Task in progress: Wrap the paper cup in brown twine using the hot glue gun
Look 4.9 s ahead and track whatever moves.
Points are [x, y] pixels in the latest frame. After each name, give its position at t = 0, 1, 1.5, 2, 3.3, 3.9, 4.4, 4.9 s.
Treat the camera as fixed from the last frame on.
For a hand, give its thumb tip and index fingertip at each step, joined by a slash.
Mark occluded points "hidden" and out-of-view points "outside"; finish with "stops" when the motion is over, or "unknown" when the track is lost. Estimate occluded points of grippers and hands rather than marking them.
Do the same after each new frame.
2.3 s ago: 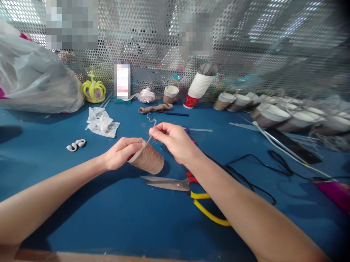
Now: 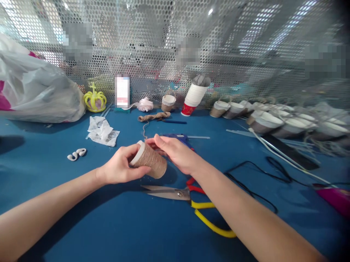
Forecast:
twine-wrapped paper cup: [150, 160] [151, 164] [151, 164] [150, 164] [145, 165] stops
blue hot glue gun: [179, 139] [179, 139] [179, 139] [180, 141] [187, 168] [182, 173] [181, 175] [177, 180]
left hand: [149, 169]/[145, 160] [146, 150]/[136, 159] [146, 151]/[139, 160] [145, 153]/[138, 162] [144, 150]/[137, 158] stops
right hand: [152, 136]/[145, 146] [148, 177]/[149, 151] [148, 178]/[149, 152] [186, 148]/[186, 149] [178, 177]/[179, 180] [174, 179]/[181, 186] [174, 181]/[182, 188] [174, 182]/[183, 189]

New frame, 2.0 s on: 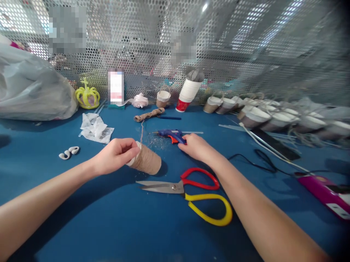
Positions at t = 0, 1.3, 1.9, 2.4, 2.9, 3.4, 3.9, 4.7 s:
twine-wrapped paper cup: [145, 159] [140, 161] [139, 162] stops
blue hot glue gun: [174, 136] [181, 163] [177, 169] [176, 170] [172, 175] [171, 176] [177, 169] [173, 172]
right hand: [181, 143]/[180, 144] [172, 171]/[173, 175] [168, 174]/[175, 180] [168, 175]/[176, 182] [168, 177]/[177, 183] [168, 178]/[175, 184] [172, 170]/[174, 179] [169, 176]/[177, 184]

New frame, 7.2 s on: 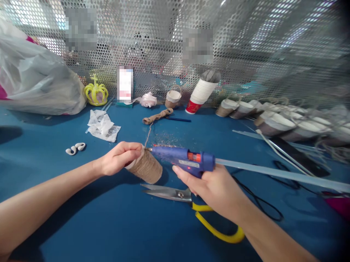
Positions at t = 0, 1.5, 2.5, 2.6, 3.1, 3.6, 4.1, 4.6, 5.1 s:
blue hot glue gun: [185, 159] [179, 181] [194, 146] [198, 139] [181, 140] [190, 142] stops
right hand: [175, 170]/[193, 188] [173, 183]/[185, 195] [183, 156]/[194, 167] [187, 149]/[195, 157] [178, 138]/[188, 145] [144, 135]/[145, 140] [152, 136]/[156, 142] [150, 135]/[155, 141] [146, 136]/[151, 142]

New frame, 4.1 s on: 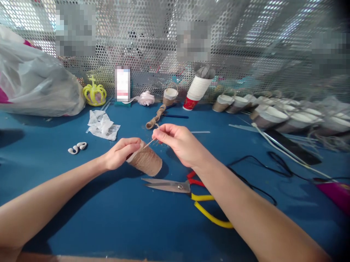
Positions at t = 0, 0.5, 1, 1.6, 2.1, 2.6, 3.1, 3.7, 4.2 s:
twine-wrapped paper cup: [145, 159] [147, 160] [149, 161] [148, 162] [156, 159] [155, 150] [159, 165] [161, 167] [159, 169]
left hand: [140, 145]/[134, 153] [142, 146]/[136, 156] [143, 148]/[137, 158] [144, 150]/[134, 159] [143, 151]/[130, 161] [154, 159]/[156, 149] [155, 165]/[155, 164] [158, 166]/[153, 169] [154, 151]/[141, 164]
right hand: [151, 132]/[155, 137] [149, 130]/[154, 137] [145, 132]/[150, 138] [140, 136]/[146, 143] [153, 141]/[146, 148] [148, 163]/[150, 137] [166, 135]/[151, 133] [162, 131]/[146, 137] [147, 116]/[137, 132]

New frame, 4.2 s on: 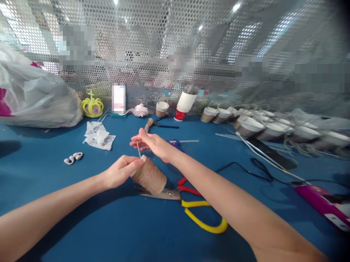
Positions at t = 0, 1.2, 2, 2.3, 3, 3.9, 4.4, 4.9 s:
twine-wrapped paper cup: [149, 175] [141, 163] [140, 161] [141, 163] [140, 165] stops
blue hot glue gun: [174, 144] [171, 146] [176, 140] [180, 157] [177, 172] [174, 178] [173, 180] [173, 181]
bundle of brown twine: [148, 125] [130, 126] stops
left hand: [145, 159]/[133, 172] [136, 152]/[127, 163] [134, 149]/[129, 162] [136, 152]/[129, 162] [138, 151]/[137, 161] stops
right hand: [139, 127]/[130, 142] [173, 151]/[175, 149] [173, 149]/[170, 151] [168, 163]/[179, 175] [166, 178]/[168, 181] [163, 178]/[171, 184] [164, 179]/[173, 186] [165, 179]/[172, 187]

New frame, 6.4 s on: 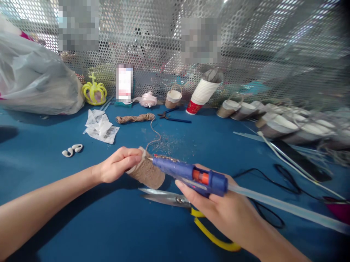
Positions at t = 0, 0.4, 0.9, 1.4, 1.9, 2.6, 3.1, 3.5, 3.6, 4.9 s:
blue hot glue gun: [191, 175] [191, 174] [189, 168] [190, 178] [188, 185] [190, 179] [186, 163] [185, 162] [187, 164] [190, 170]
right hand: [181, 186]/[182, 187] [181, 181]/[180, 187] [181, 173]/[180, 186] [180, 188]/[182, 190] [179, 187]/[185, 197] [179, 185]/[182, 191] [176, 171]/[191, 190] [176, 172]/[192, 191] [176, 172]/[194, 191] [179, 178]/[182, 188]

